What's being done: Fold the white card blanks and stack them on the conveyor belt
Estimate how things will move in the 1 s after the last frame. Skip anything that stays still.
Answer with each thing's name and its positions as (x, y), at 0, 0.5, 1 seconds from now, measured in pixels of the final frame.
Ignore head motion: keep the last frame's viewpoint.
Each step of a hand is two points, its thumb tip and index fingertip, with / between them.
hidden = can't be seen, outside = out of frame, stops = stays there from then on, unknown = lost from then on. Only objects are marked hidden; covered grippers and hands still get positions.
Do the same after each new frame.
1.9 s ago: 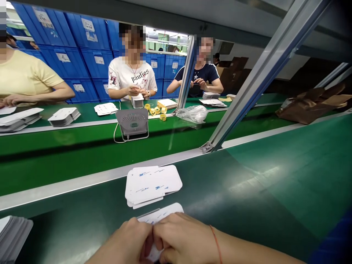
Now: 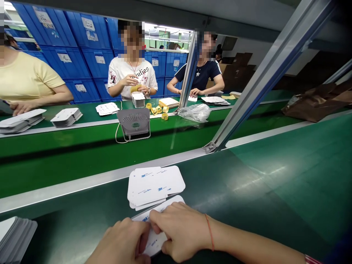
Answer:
left hand: (137, 261)/(143, 257) (136, 260)/(141, 253) (140, 256)/(144, 249)
right hand: (168, 252)/(156, 233) (157, 257)/(156, 232) (155, 258)/(156, 231)

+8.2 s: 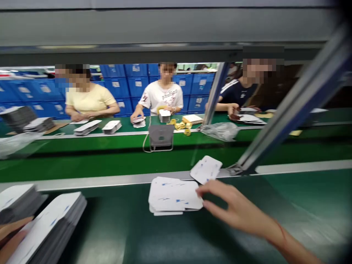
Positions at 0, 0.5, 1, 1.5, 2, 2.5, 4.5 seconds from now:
white card blank with blue print: (206, 169) (206, 173) (199, 160) (9, 250) (26, 257) (52, 232) (62, 207)
right hand: (202, 202)/(196, 198) (204, 169)/(194, 162) (194, 145)/(193, 154) outside (6, 246)/outside (50, 199)/(55, 195) (191, 213)/(180, 179)

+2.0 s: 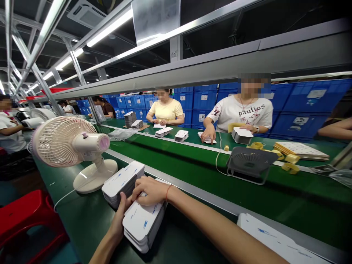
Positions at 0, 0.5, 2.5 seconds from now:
white card blank with blue print: (142, 215) (155, 207) (155, 189)
white card blank with blue print: (278, 241) hidden (299, 262)
left hand: (127, 189)/(144, 189) (152, 215)/(152, 188) unknown
right hand: (138, 200)/(132, 203) (153, 180)/(152, 177) outside/(310, 243)

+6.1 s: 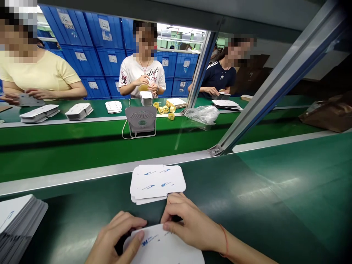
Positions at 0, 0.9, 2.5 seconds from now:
white card blank with blue print: (162, 248) (167, 255) (158, 244)
right hand: (165, 226)/(166, 230) (167, 228)/(167, 240) (164, 224)/(160, 232)

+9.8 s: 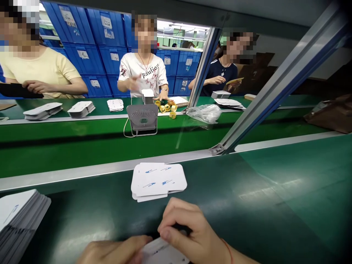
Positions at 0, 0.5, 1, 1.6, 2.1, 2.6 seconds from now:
white card blank with blue print: (161, 252) (158, 247) (159, 246) (158, 251) (165, 253) (161, 243)
right hand: (160, 231)/(157, 239) (166, 231)/(163, 231) (165, 226)/(164, 230) (171, 229)/(165, 239) (171, 227)/(166, 238) (169, 219)/(164, 228)

